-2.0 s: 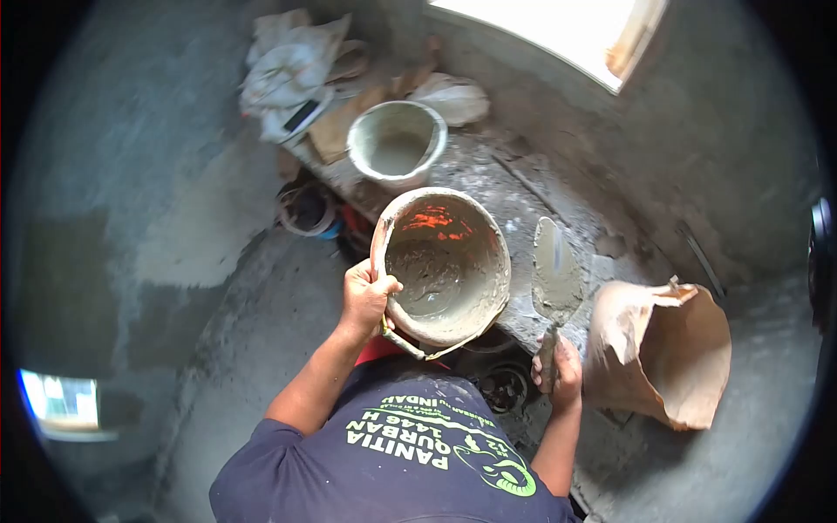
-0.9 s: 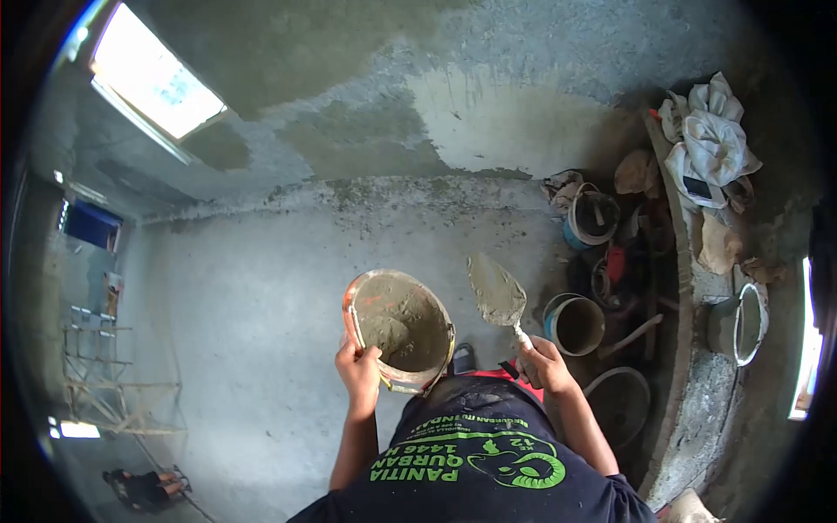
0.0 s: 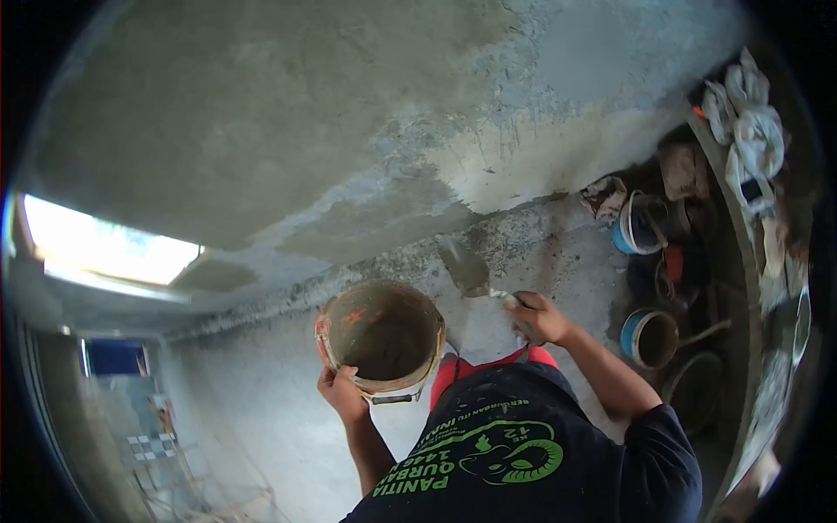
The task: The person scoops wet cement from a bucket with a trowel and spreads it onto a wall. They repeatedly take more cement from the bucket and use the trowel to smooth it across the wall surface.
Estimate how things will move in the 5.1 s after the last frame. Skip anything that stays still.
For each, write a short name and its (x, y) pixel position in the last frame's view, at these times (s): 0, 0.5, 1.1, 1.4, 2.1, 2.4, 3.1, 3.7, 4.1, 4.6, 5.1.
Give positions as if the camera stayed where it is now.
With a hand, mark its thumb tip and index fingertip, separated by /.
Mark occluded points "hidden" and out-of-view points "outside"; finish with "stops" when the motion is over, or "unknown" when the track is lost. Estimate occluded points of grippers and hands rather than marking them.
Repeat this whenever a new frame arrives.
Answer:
orange cement bucket: (381, 337) (369, 285) (387, 321) (393, 339) (372, 315) (364, 291) (370, 248) (456, 256) (469, 276) (454, 292) (467, 301)
cement trowel with wooden handle: (481, 285) (486, 344) (445, 363) (430, 368) (401, 335) (402, 319) (389, 275) (489, 292) (494, 292) (488, 233) (467, 222)
left hand: (353, 371)/(349, 358) (336, 296)/(337, 288) (345, 308)/(346, 304) (353, 318)/(355, 314) (342, 298)/(343, 296) (332, 279)/(333, 275) (339, 239)/(339, 236) (407, 257)/(413, 246) (437, 278)/(441, 270) (434, 297)/(437, 292) (443, 307)/(441, 307)
right hand: (508, 308)/(509, 313) (475, 376)/(472, 373) (469, 399)/(472, 395) (459, 396)/(467, 389) (426, 350)/(431, 358) (427, 334)/(430, 344) (410, 294)/(416, 305) (515, 319)/(511, 333) (504, 310)/(493, 317) (486, 246)/(480, 250) (456, 233)/(462, 233)

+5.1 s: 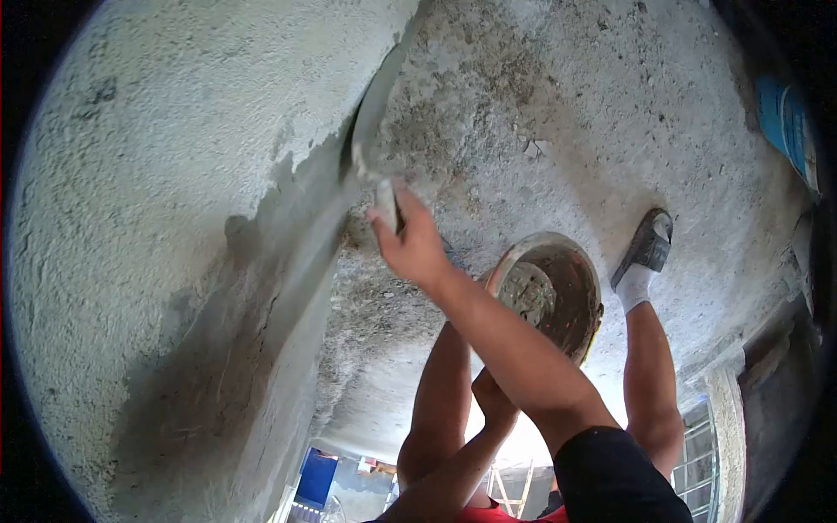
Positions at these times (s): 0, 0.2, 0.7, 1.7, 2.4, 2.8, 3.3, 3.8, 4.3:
orange cement bucket: (545, 295) (552, 296) (542, 298) (543, 297) (531, 271) (491, 279) (507, 300) (516, 276) (495, 267)
cement trowel with wooden handle: (365, 150) (391, 186) (368, 185) (356, 169) (466, 256) (544, 271) (531, 318) (555, 302) (557, 182)
left hand: (520, 371)/(516, 373) (522, 367)/(519, 375) (484, 375)/(495, 366) (521, 374)/(519, 374) (505, 359)/(495, 343) (480, 356)/(473, 338) (480, 363)/(483, 359) (484, 357)/(475, 335) (476, 345)/(455, 318)
right hand: (377, 212)/(389, 185) (412, 248)/(417, 219) (396, 238)/(405, 206) (384, 219)/(393, 193) (505, 330)/(502, 289) (600, 278)/(596, 264) (568, 312)/(576, 307) (598, 305)/(591, 305) (604, 222)/(578, 206)

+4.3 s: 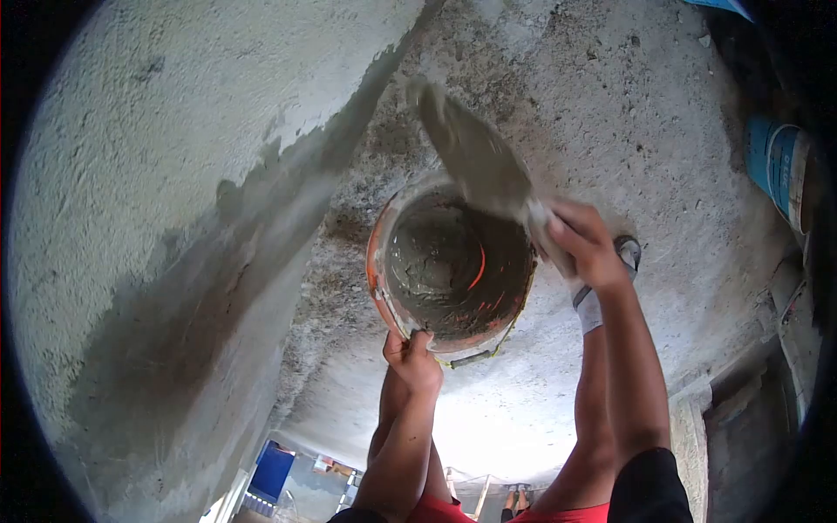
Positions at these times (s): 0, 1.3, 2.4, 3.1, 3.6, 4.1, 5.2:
orange cement bucket: (451, 265) (468, 280) (476, 278) (478, 282) (533, 209) (562, 200) (490, 264)
cement trowel with wooden handle: (507, 187) (404, 137) (383, 130) (587, 323) (581, 217) (584, 203) (412, 84)
left hand: (425, 336)/(409, 308) (442, 344)/(427, 316) (447, 339)/(436, 316) (435, 344)/(432, 326) (453, 319)/(453, 310) (509, 289)/(508, 271) (478, 308)/(460, 291)
right hand: (546, 226)/(527, 212) (412, 184)/(417, 167) (388, 174)/(392, 164) (615, 371)/(607, 352) (636, 257)/(633, 239) (637, 210)/(634, 239) (443, 117)/(443, 128)

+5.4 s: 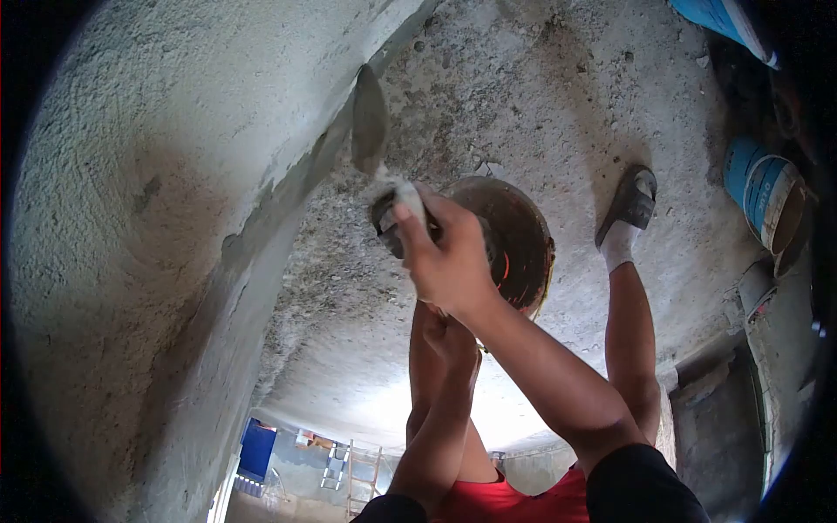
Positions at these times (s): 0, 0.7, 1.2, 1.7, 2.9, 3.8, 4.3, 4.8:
orange cement bucket: (492, 255) (486, 245) (494, 244) (500, 245) (508, 237) (477, 218) (507, 212) (513, 213)
cement trowel with wooden handle: (374, 157) (388, 168) (337, 155) (333, 135) (417, 79) (548, 232) (522, 197) (529, 194)
left hand: (460, 304)/(447, 288) (468, 302)/(448, 286) (465, 305)/(460, 299) (476, 316)/(471, 311) (474, 291)/(475, 292) (456, 289)/(450, 265) (478, 277)/(480, 270) (475, 284)/(474, 261)
right hand: (403, 210)/(404, 201) (378, 216)/(381, 225) (350, 219)/(353, 198) (326, 196)/(331, 184) (391, 116)/(396, 110) (588, 245)/(591, 222) (551, 216)/(550, 218) (563, 216)/(558, 209)

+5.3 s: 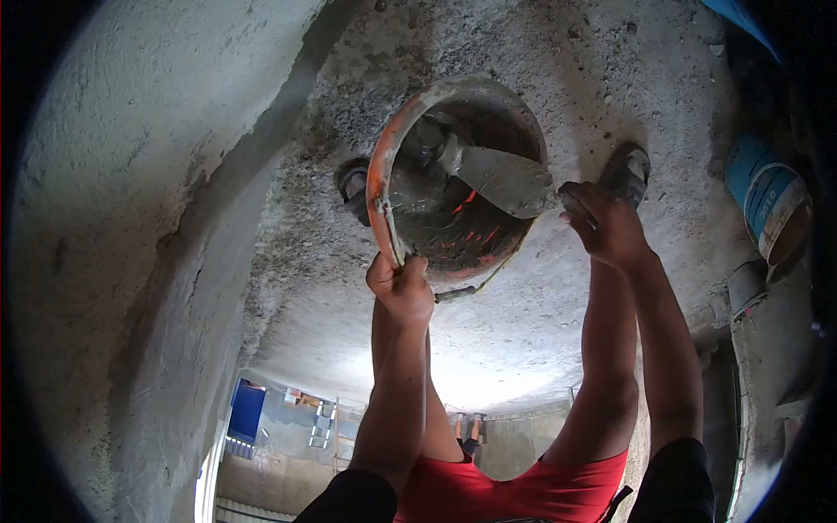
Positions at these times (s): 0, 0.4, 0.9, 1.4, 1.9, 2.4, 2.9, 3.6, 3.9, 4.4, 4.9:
orange cement bucket: (456, 179) (448, 181) (432, 178) (430, 181) (430, 181) (438, 170) (449, 168) (425, 211) (419, 194) (431, 204) (440, 192)
cement trowel with wooden handle: (526, 188) (532, 196) (531, 170) (531, 171) (523, 49) outside outside (369, 62) (330, 73) (352, 60) (294, 67)
left hand: (416, 258)/(412, 240) (409, 258)/(404, 244) (399, 258)/(389, 238) (398, 260)/(386, 239) (396, 259)/(381, 232) (406, 248)/(396, 228) (417, 249)/(410, 229) (401, 262)/(392, 251) (392, 259)/(382, 247) (401, 267)/(389, 246) (401, 261)/(395, 250)
right hand: (566, 220)/(568, 191) (568, 218)/(568, 194) (571, 198)/(573, 169) (574, 200)/(578, 164) (582, 90)/(574, 57) outside outside (391, 75)/(379, 95) (349, 77)/(325, 100) (372, 72)/(346, 88) (323, 84)/(289, 109)

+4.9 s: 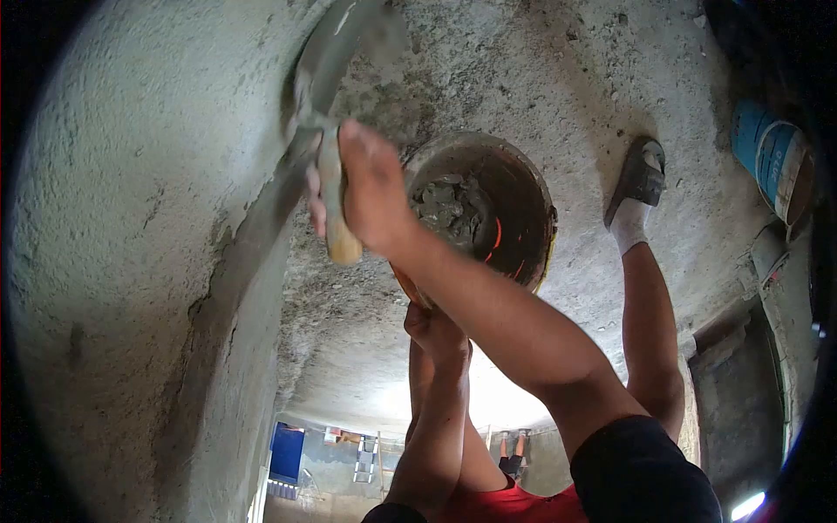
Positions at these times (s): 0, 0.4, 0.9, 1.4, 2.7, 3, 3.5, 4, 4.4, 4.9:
orange cement bucket: (475, 218) (474, 229) (477, 223) (480, 212) (492, 219) (494, 224) (502, 229) (483, 212) (466, 214) (468, 217)
cement trowel with wooden handle: (314, 105) (370, 73) (386, 79) (427, 216) (550, 187) (528, 172) (557, 207) (565, 224) (541, 82) (447, 17)
left hand: (445, 294)/(437, 284) (450, 291)/(439, 284) (452, 285)/(443, 275) (456, 284)/(447, 272) (466, 290)/(466, 270) (470, 286)/(473, 272) (469, 290)/(474, 276) (453, 293)/(446, 274) (444, 288)/(433, 269) (446, 285)/(434, 270)
right hand: (350, 121)/(315, 151) (395, 80)/(367, 98) (411, 90)/(379, 109) (469, 248)/(456, 264) (591, 193)/(595, 173) (566, 170)/(556, 148) (592, 186)/(601, 181) (612, 225)/(618, 230) (576, 140)/(561, 145) (467, 61)/(472, 60)

